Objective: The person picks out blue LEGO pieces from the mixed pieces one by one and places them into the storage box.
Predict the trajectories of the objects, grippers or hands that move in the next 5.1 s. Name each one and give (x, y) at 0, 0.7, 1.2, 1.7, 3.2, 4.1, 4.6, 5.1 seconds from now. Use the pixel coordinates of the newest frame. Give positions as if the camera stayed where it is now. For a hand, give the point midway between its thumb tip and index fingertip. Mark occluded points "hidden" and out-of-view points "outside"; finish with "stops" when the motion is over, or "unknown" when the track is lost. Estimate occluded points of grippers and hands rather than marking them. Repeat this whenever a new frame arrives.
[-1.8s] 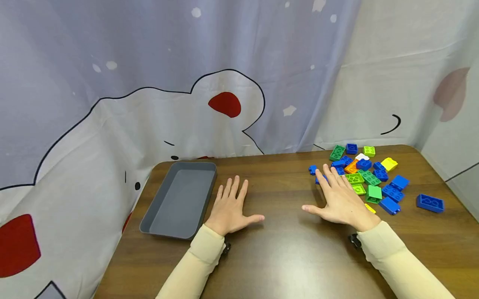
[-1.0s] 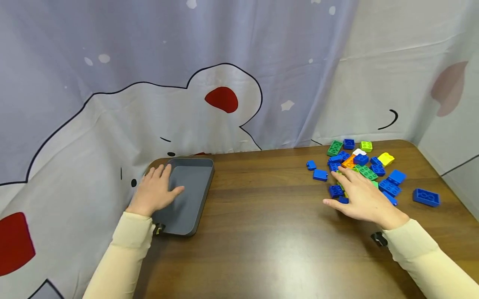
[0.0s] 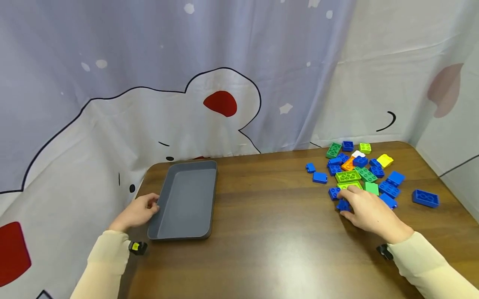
gray plastic tray: (186, 200) (237, 209) (268, 220) (278, 220) stops
small blue star-shaped piece: (344, 205) (335, 207) (304, 202) (290, 213) (282, 220) stops
blue square 2x2 brick: (335, 194) (335, 194) (335, 194) (335, 194) (335, 194) (334, 194) (317, 199) (294, 227)
left hand: (161, 202) (206, 209) (232, 215) (241, 211) stops
right hand: (334, 205) (326, 207) (298, 203) (286, 214) (311, 193) (325, 194) (308, 200) (285, 228)

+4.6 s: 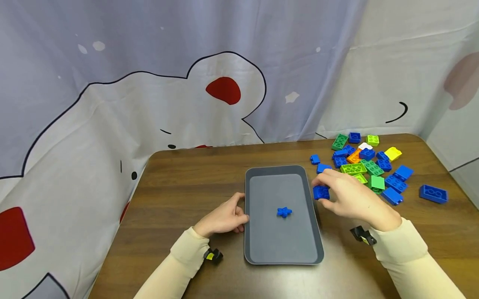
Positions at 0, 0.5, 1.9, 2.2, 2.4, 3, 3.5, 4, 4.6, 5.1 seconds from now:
blue square 2x2 brick: (321, 193) (296, 221) (277, 244) stops
blue rectangular brick: (433, 194) (433, 194) (433, 194) (433, 194) (433, 194) (433, 194) (431, 194) (430, 195) (353, 203) (302, 226)
right hand: (311, 194) (287, 222) (300, 221) (335, 209) (362, 201) (405, 190) (424, 192) (420, 193) (341, 201) (293, 226)

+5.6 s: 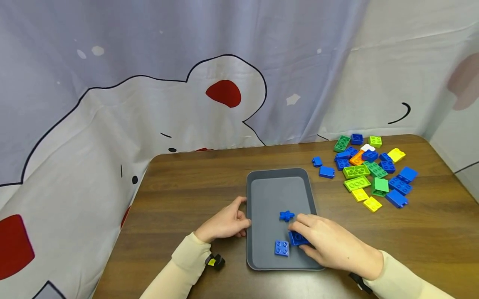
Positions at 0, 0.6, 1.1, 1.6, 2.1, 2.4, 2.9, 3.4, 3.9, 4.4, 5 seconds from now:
blue narrow tall brick: (397, 199) (397, 199) (397, 199) (397, 199) (396, 202) (396, 206) (390, 203) (339, 203) (303, 214) (284, 228) (278, 230)
right hand: (289, 238) (312, 222) (364, 201) (385, 199) (390, 204) (389, 209) (380, 205) (332, 204) (297, 215) (277, 229) (272, 233)

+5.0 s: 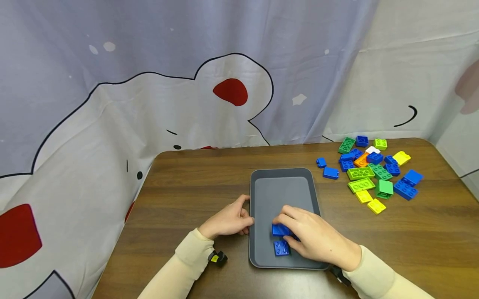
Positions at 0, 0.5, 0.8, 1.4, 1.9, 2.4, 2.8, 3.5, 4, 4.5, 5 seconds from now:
blue rectangular studded brick: (406, 190) (406, 190) (406, 190) (406, 190) (406, 190) (405, 193) (407, 199) (372, 194) (323, 202) (303, 215) (299, 219)
right hand: (275, 231) (282, 225) (310, 213) (366, 194) (389, 193) (397, 197) (400, 200) (365, 195) (319, 203) (297, 216) (285, 227)

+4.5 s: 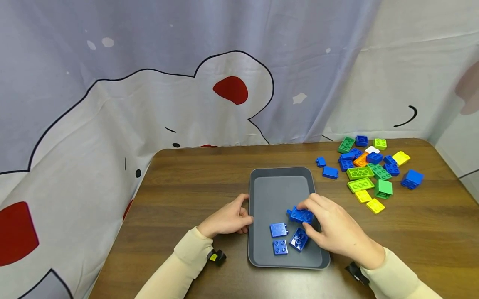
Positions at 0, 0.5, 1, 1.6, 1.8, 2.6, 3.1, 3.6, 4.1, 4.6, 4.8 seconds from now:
blue cube brick: (412, 179) (412, 179) (412, 179) (412, 179) (412, 179) (411, 180) (412, 180) (408, 174) (354, 185) (321, 216) (316, 227)
right hand: (296, 216) (284, 227) (291, 220) (343, 200) (362, 191) (396, 174) (402, 176) (395, 172) (343, 184) (310, 217) (304, 226)

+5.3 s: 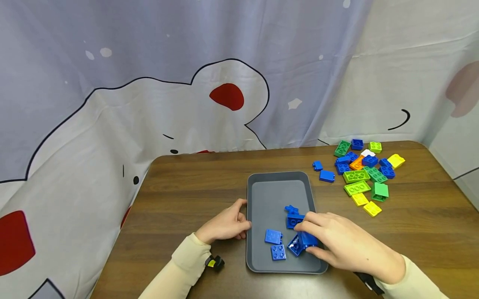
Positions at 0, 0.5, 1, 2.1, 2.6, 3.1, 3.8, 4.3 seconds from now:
blue cube brick: (308, 240) (311, 259) stops
blue narrow tall brick: (327, 176) (327, 176) (327, 176) (327, 176) (326, 187) (327, 193) (322, 191) (303, 208)
right hand: (296, 240) (295, 235) (303, 218) (315, 182) (320, 189) (322, 195) (314, 192) (296, 211)

